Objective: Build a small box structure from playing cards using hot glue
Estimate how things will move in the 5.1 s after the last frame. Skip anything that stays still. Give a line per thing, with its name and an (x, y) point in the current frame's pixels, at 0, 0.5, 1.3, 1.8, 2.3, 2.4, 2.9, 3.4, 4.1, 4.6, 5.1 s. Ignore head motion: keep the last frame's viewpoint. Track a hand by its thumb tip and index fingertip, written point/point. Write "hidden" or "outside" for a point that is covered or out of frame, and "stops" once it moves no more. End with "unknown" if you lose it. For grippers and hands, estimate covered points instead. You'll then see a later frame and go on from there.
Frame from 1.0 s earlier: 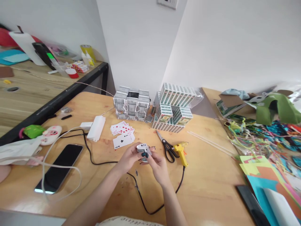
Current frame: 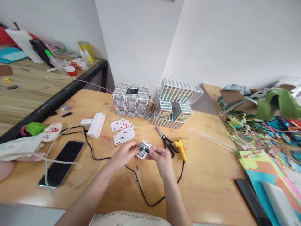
left hand: (144, 149)/(144, 151) (144, 147)/(144, 147) (145, 146)/(145, 148) (145, 144)/(143, 149) (143, 143)/(139, 151) (144, 143)/(140, 151) (147, 149)/(142, 158) (144, 149)/(142, 157) (145, 140)/(143, 146) (143, 141)/(140, 147) (141, 143)/(139, 153)

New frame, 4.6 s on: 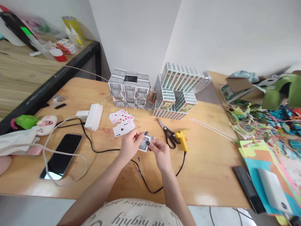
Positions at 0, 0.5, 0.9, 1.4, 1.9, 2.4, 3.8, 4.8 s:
folded two of clubs card: (145, 143) (145, 142) (146, 142) (147, 141) (146, 144) (148, 145) (149, 145) (139, 137)
left hand: (144, 134)/(140, 140) (142, 136)/(140, 146) (144, 142)/(141, 152) (141, 136)/(145, 146) (142, 138)/(140, 145) (146, 141)/(143, 150) (150, 152)/(155, 139) (136, 135)/(134, 136)
right hand: (148, 142)/(147, 144) (148, 142)/(147, 144) (150, 141)/(149, 143) (154, 146)/(150, 145) (150, 144)/(148, 146) (151, 144)/(150, 149) (152, 152)/(149, 148) (180, 142)/(184, 135)

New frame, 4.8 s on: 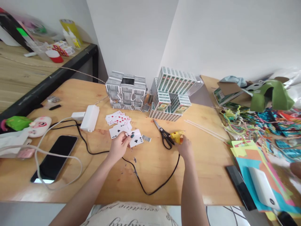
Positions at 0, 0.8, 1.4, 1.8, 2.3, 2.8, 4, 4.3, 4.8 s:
yellow hot glue gun: (178, 137) (161, 146) (162, 145) (163, 145) (164, 145) (176, 139) (185, 139) stops
left hand: (133, 136)/(131, 137) (130, 132)/(130, 135) (133, 134)/(132, 138) (133, 134)/(132, 138) (133, 134)/(133, 137) (130, 134)/(128, 139) (126, 137)/(125, 142) (125, 137)/(124, 142) (129, 137)/(129, 140)
right hand: (176, 143)/(179, 136) (159, 146)/(154, 150) (158, 144)/(156, 154) (159, 144)/(158, 156) (160, 144)/(160, 156) (184, 137)/(172, 136) (148, 143)/(146, 139) (149, 140)/(147, 141) (146, 138)/(148, 142)

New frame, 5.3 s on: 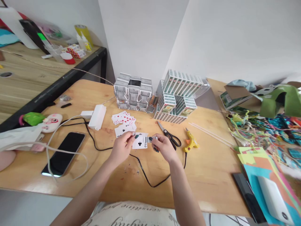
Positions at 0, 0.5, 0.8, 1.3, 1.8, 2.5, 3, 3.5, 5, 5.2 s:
folded two of clubs card: (140, 141) (140, 143) (141, 144) (140, 146) (143, 149) (145, 150) (146, 150) (146, 145) (150, 144) (149, 143)
small patterned card strip: (148, 139) (146, 139) (146, 140) (141, 142) (146, 146) hidden hidden (147, 135) hidden hidden
left hand: (134, 137)/(134, 140) (136, 138)/(138, 139) (137, 139)/(141, 139) (136, 138)/(142, 141) (143, 145)/(145, 143) (141, 148)/(142, 151) (146, 148)/(142, 151) (147, 141)/(140, 145) (151, 144)/(148, 152) (151, 143)/(147, 151)
right hand: (151, 139)/(153, 143) (150, 139)/(152, 144) (150, 140)/(152, 144) (150, 141)/(150, 146) (153, 146)/(148, 149) (154, 148)/(146, 148) (153, 146)/(146, 148) (150, 146)/(149, 147) (153, 143)/(153, 144) (152, 143)/(151, 146)

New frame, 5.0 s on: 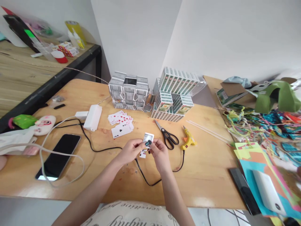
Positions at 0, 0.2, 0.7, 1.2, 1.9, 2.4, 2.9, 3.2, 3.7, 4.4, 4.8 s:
folded two of clubs card: (147, 143) (147, 143) (147, 143) (146, 145) (144, 145) (140, 139) (144, 126) (148, 110) (146, 108) hidden hidden
flat clubs playing card: (121, 131) (121, 131) (121, 131) (121, 131) (121, 131) (121, 131) (121, 131) (121, 131) (121, 131) (121, 131) (126, 123)
left hand: (148, 144)/(145, 152) (148, 143)/(145, 151) (145, 142)/(141, 151) (146, 144)/(144, 152) (145, 143)/(142, 152) (140, 138)/(136, 148) (131, 138)/(130, 146) (132, 143)/(128, 150) (132, 143)/(127, 150) (126, 145)/(130, 141) (130, 126)/(128, 115)
right hand: (150, 142)/(150, 144) (149, 142)/(148, 146) (149, 141)/(150, 149) (147, 142)/(149, 150) (146, 143)/(147, 151) (141, 145)/(139, 151) (143, 132)/(142, 136) (145, 115)/(143, 118) (144, 115)/(142, 122) (146, 137)/(146, 143) (146, 138)/(146, 144)

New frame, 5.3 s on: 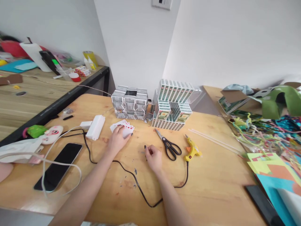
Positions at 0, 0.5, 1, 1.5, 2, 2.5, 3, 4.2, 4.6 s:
red face playing card: hidden hidden (134, 131) (145, 143) (147, 140) (149, 137) (146, 139) (153, 139) (153, 141)
flat clubs playing card: (127, 132) (126, 132) (115, 150) (115, 150) (122, 149) (125, 142) (137, 140) (147, 141) (146, 143)
left hand: (130, 134)/(126, 127) (130, 135)/(127, 127) (138, 134)/(137, 126) (144, 148)/(145, 137) (121, 150)/(121, 143) (124, 138)/(122, 137) (133, 136)/(132, 134) (143, 137)/(144, 135) (144, 139)/(144, 137)
right hand: (147, 147)/(147, 154) (146, 147)/(148, 155) (149, 144)/(148, 149) (152, 144)/(151, 142) (153, 144)/(155, 140) (153, 142)/(157, 135) (146, 141)/(148, 140) (152, 139)/(151, 137) (151, 141)/(150, 138)

